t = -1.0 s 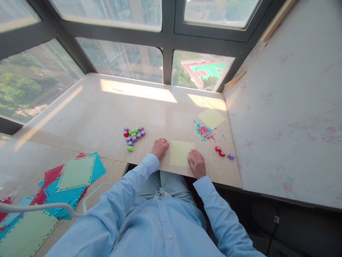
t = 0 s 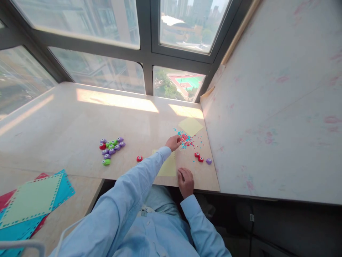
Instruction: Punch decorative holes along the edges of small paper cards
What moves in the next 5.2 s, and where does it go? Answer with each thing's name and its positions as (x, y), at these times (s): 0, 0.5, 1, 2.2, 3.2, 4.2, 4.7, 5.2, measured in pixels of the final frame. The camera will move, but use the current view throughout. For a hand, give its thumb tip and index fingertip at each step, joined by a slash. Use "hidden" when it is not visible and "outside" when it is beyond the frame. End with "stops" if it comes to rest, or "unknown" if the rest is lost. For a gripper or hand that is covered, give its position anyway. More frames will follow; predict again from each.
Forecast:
red craft punch: (197, 155) (197, 155) (197, 155) (182, 159) (177, 157) (175, 160) stops
left hand: (181, 143)/(181, 141) (180, 141)/(181, 141) (177, 146)/(176, 146) (173, 165)/(173, 158) stops
right hand: (181, 173)/(178, 170) (180, 173)/(177, 170) (182, 171)/(179, 168) (183, 160)/(181, 158) (178, 157)/(175, 155) (176, 161)/(175, 159) stops

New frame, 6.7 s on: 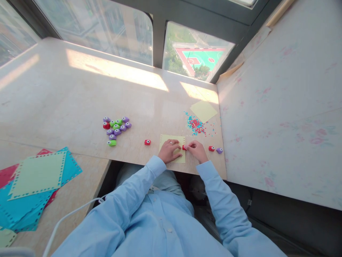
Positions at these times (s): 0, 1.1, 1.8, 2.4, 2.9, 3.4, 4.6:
red craft punch: (148, 142) (148, 142) (148, 142) (136, 140) (125, 137) stops
red craft punch: (184, 147) (186, 147) (192, 146) (187, 149) (188, 149) (168, 151) (153, 141)
left hand: (182, 155)/(181, 150) (181, 155)/(180, 150) (180, 154)/(180, 150) (145, 143)/(148, 141) (144, 140)/(145, 136) (167, 152)/(168, 148) (169, 160)/(169, 155)
right hand: (184, 146)/(189, 147) (186, 147)/(186, 143) (191, 147)/(191, 143) (188, 148)/(187, 148) (187, 149)/(187, 147) (169, 155)/(167, 147) (186, 153)/(187, 149)

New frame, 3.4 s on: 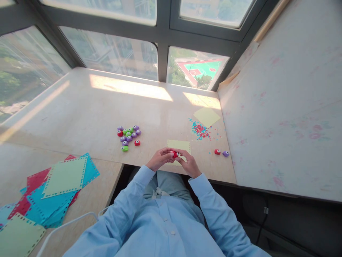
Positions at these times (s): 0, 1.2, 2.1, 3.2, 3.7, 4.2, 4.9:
red craft punch: (175, 154) (161, 145) stops
left hand: (174, 154)/(175, 151) (176, 164)/(176, 158) (159, 148)/(158, 143) (161, 148)/(161, 143) (162, 147)/(162, 144) (163, 147)/(162, 144) (162, 145)/(160, 140)
right hand: (176, 157)/(173, 150) (192, 156)/(193, 153) (187, 151)/(185, 149) (183, 148)/(182, 143) (177, 154)/(174, 150) (177, 154)/(174, 150) (184, 149)/(182, 147)

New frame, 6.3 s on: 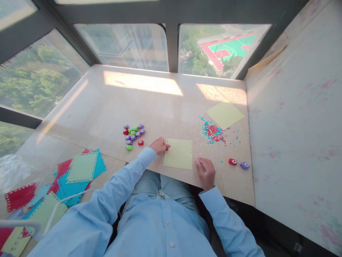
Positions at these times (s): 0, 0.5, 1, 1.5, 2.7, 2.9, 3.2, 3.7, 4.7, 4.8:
pale yellow paper card: (178, 153) (178, 153) (178, 153) (178, 153) (178, 153) (178, 154) (183, 152) (184, 159) (187, 157) (188, 157)
red craft punch: (167, 148) (165, 147) (165, 147) (164, 147) (165, 146) (165, 147) (167, 151) (167, 152) (169, 155) (169, 155)
left hand: (168, 146)/(164, 146) (168, 143)/(164, 145) (167, 151)/(167, 144) (165, 150)/(167, 144) (168, 149)/(168, 143) (169, 151)/(168, 144) (169, 156)/(169, 147) (170, 157)/(169, 149) stops
right hand: (198, 162)/(196, 161) (190, 166)/(187, 164) (191, 166)/(187, 163) (190, 165)/(187, 160) (187, 166)/(184, 160) (190, 164)/(192, 154) (194, 156)/(199, 145) (190, 164)/(190, 157) (192, 157)/(193, 153) (193, 157)/(193, 153)

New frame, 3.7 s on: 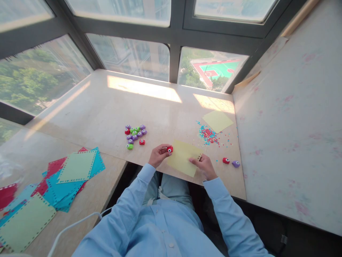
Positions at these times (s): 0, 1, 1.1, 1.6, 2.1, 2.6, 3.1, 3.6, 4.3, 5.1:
red craft punch: (142, 142) (142, 142) (142, 142) (142, 142) (142, 142) (135, 141) stops
red craft punch: (169, 149) (171, 152) (170, 153) (169, 152) (156, 145) (147, 143) (147, 142) (145, 140) (142, 138) (142, 138)
purple craft punch: (236, 163) (236, 163) (236, 163) (236, 163) (236, 163) (236, 163) (236, 163) (236, 163) (236, 163) (228, 163)
left hand: (172, 154)/(171, 147) (172, 157)/(169, 146) (172, 157)/(170, 146) (171, 157)/(169, 147) (157, 148)/(157, 143) (148, 144)/(148, 140) (148, 142)/(148, 139) (152, 142)/(152, 136) (196, 163)/(195, 153) (195, 162)/(195, 154)
right hand: (190, 160)/(189, 155) (192, 154)/(192, 152) (193, 154)/(192, 152) (195, 153)/(195, 151) (194, 155)/(195, 153) (197, 155)/(201, 149) (201, 161)/(203, 155) (220, 164)/(221, 159) (224, 162)/(226, 158) (226, 165)/(227, 162)

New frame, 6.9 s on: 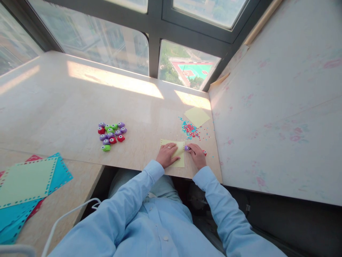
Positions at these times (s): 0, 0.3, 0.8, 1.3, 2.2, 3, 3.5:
purple craft punch: (188, 148) (186, 150) (186, 156) (187, 154) (186, 156) (185, 157) (185, 158)
right hand: (189, 149)/(186, 146) (187, 151)/(184, 148) (187, 158)/(185, 154) (188, 154)/(184, 151) (186, 157)/(186, 155) (184, 159)/(185, 156) (186, 160)/(184, 156)

